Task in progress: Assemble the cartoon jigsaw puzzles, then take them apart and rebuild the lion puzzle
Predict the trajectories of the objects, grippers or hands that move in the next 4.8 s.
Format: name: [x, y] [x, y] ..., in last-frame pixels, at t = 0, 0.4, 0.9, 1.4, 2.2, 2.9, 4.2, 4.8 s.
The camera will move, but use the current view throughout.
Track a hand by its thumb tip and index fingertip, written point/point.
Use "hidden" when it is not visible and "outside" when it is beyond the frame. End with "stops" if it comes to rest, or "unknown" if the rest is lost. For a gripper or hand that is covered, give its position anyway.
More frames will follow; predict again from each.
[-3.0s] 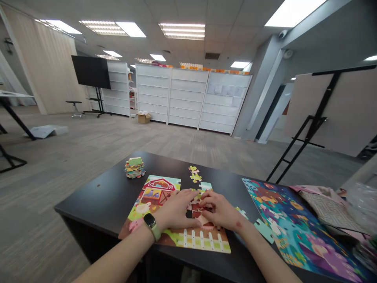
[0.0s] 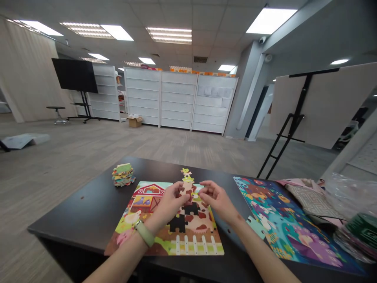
cow-patterned puzzle piece: [187, 189] [196, 192] [189, 206] [189, 209] [192, 208] [192, 208] hidden hidden
yellow-green puzzle piece: [188, 180] [188, 180] [188, 180] [188, 180] [188, 180] [188, 180] [180, 204] [173, 219]
left hand: [194, 196]/[193, 191] [188, 210]/[189, 189] [192, 226]/[196, 197] [191, 219]/[190, 213] [188, 227]/[192, 218] [183, 199]/[185, 191] [180, 200]/[179, 202] [169, 213]/[171, 216]
right hand: [198, 194]/[198, 187] [199, 193]/[194, 189] [194, 204]/[193, 210] [197, 208]/[194, 212] [198, 208]/[197, 199] [198, 202]/[197, 200] [201, 194]/[198, 194] [183, 218]/[182, 217]

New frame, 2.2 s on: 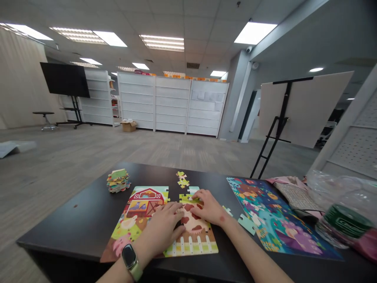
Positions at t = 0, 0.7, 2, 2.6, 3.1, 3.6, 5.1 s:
yellow-green puzzle piece: [183, 183] [183, 183] [176, 206] [169, 221] [169, 223] [168, 224] hidden
yellow-green puzzle piece: [181, 175] [181, 175] [181, 175] [181, 175] [181, 175] [181, 175] [178, 197]
left hand: [183, 228]/[188, 219] [178, 202]/[180, 193] [175, 202]/[175, 204] [165, 216]/[167, 218] [165, 218]/[168, 219] [169, 229]/[171, 222] [178, 224]/[175, 203]
right hand: [193, 209]/[192, 201] [193, 204]/[192, 201] [195, 195]/[192, 196] [178, 220]/[177, 218] [180, 223]/[178, 225] [190, 200]/[185, 200] [180, 192]/[180, 188]

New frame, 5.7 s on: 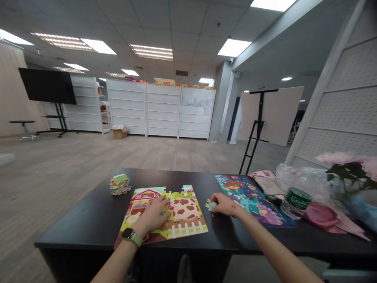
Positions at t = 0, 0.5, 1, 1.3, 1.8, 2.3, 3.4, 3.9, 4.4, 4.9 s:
light blue puzzle piece: [210, 205] [196, 190] [169, 187] [168, 187] [169, 188] [169, 188] [169, 188] hidden hidden hidden
light blue puzzle piece: [229, 209] [229, 209] [229, 209] [229, 209] [229, 209] [212, 201] [182, 184] [180, 188] stops
left hand: [169, 213]/[171, 202] [168, 214]/[172, 205] [169, 212]/[171, 205] [169, 212]/[171, 205] [169, 213]/[170, 206] [169, 212]/[171, 205] [174, 198]/[175, 195] [163, 210]/[164, 203] stops
right hand: [214, 212]/[211, 203] [197, 195]/[195, 187] [169, 185]/[167, 183] [168, 188]/[167, 187] [228, 198]/[225, 197] [214, 202]/[211, 197] [184, 182]/[184, 182] [184, 186]/[180, 184] [184, 188]/[179, 190] [181, 192]/[181, 192]

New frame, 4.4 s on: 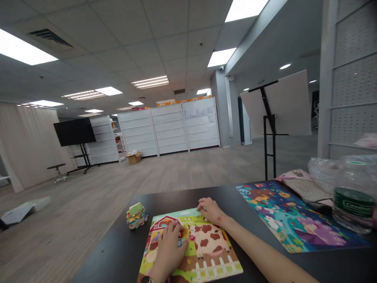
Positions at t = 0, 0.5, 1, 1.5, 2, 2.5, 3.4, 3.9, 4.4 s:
left hand: [184, 241]/[184, 233] [184, 240]/[184, 232] [184, 240]/[184, 231] [185, 239]/[184, 233] [184, 239]/[185, 222] [178, 237]/[180, 230] [155, 261]/[155, 252] [174, 267]/[176, 248] [177, 266]/[178, 242]
right hand: [203, 209]/[198, 212] [200, 215]/[200, 214] [198, 223]/[198, 216] [197, 236]/[196, 212] [179, 232]/[180, 218] [214, 219]/[211, 209] [237, 248]/[231, 233] [237, 227]/[229, 218] [232, 215]/[226, 208]

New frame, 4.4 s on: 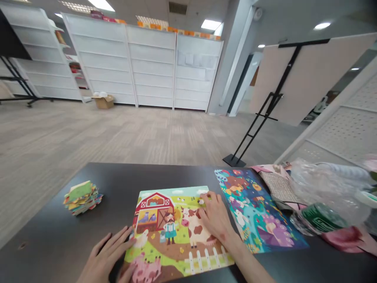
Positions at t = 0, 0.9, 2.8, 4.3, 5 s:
farm jigsaw puzzle: [178, 230] [178, 230] [178, 230] [144, 239] [201, 223]
right hand: [205, 207]/[200, 197] [203, 204]/[199, 199] [221, 258]/[216, 248] outside [195, 235]/[196, 207]

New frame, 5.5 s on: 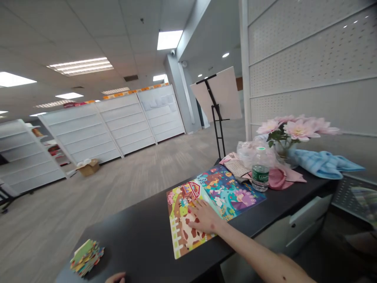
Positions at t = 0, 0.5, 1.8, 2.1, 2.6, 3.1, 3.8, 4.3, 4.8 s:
farm jigsaw puzzle: [191, 215] [196, 215] [177, 217] stops
stack of puzzle pieces: [87, 258] [87, 258] [124, 241] [141, 241] [149, 242] [146, 238] [150, 239] [151, 236] [151, 241]
right hand: [189, 226]/[187, 206] [195, 223]/[193, 205] [170, 220]/[170, 214] [134, 241]/[134, 230] [139, 240]/[138, 228] [145, 224]/[145, 218] [134, 250]/[136, 227] [145, 228]/[147, 217] [135, 245]/[140, 224]

